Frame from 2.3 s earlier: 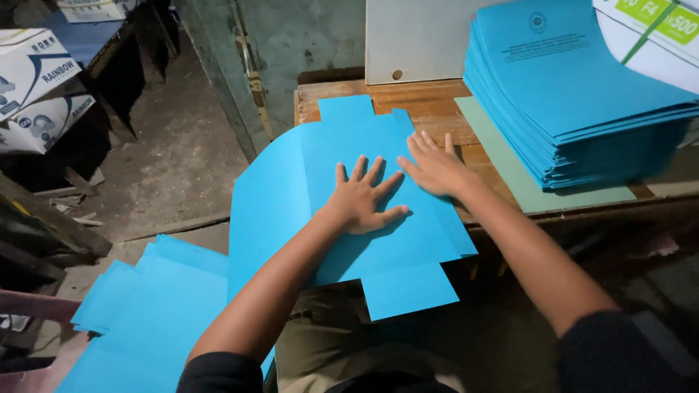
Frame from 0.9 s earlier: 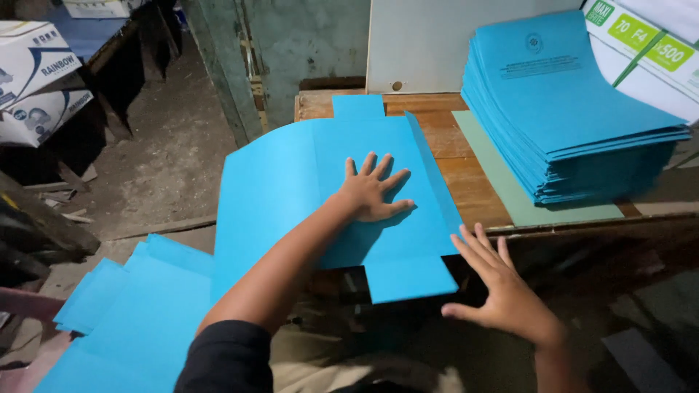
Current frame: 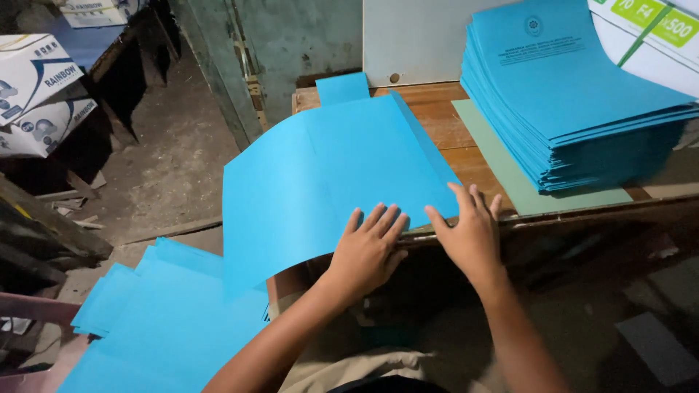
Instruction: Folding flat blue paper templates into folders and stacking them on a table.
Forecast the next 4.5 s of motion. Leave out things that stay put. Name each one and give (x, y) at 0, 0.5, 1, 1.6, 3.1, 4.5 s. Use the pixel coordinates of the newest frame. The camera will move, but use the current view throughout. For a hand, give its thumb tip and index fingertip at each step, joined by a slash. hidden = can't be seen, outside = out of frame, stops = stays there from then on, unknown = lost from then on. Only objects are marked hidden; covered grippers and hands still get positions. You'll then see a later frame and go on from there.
blue paper folder: (344, 175) (336, 176) (362, 208) (360, 207) (349, 209) (352, 204)
left hand: (406, 254)/(406, 216) (396, 251)/(404, 220) (413, 299)/(415, 267) (374, 132)/(345, 99) (388, 149)/(362, 124) (330, 303)/(302, 260)
right hand: (423, 212)/(449, 185) (434, 212)/(448, 197) (429, 169)/(433, 148) (423, 160)/(429, 148) (404, 134)/(406, 119) (447, 261)/(468, 237)

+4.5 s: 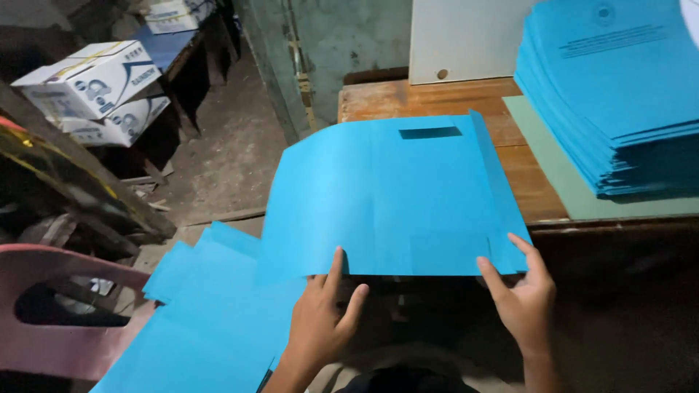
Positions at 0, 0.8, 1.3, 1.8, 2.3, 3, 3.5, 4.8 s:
blue paper folder: (391, 199) (395, 189) (390, 185) (438, 184) (434, 185) (439, 181) (427, 180) (429, 185)
left hand: (364, 291)/(340, 248) (393, 257)/(349, 217) (400, 262)/(366, 229) (444, 284)/(449, 268) (404, 217)/(382, 188) (401, 153)/(374, 129) (421, 244)/(395, 192) (427, 203)/(398, 166)
right hand: (484, 261)/(510, 238) (491, 252)/(518, 223) (487, 255)/(516, 223) (564, 222)/(570, 203) (429, 226)/(440, 195) (429, 224)/(440, 194) (406, 204)/(415, 185) (453, 218)/(467, 189)

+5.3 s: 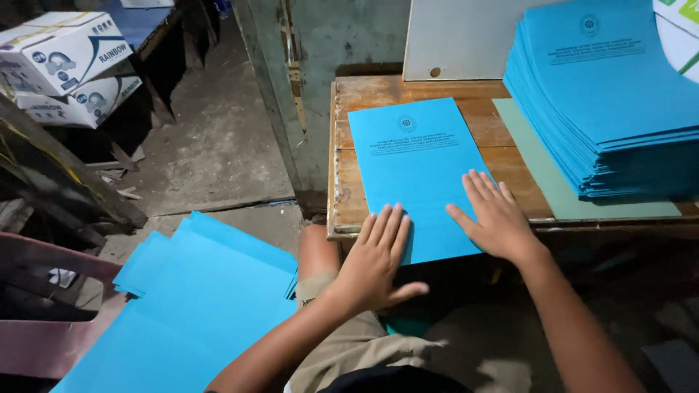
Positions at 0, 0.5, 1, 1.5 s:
blue paper folder: (424, 180) (434, 183) (492, 177) (601, 142)
left hand: (423, 283)/(406, 216) (386, 260)/(406, 233) (454, 268)/(465, 242) (576, 237)/(609, 209)
right hand: (448, 209)/(464, 179) (498, 221)/(508, 201) (524, 236)/(524, 244) (687, 204)/(684, 217)

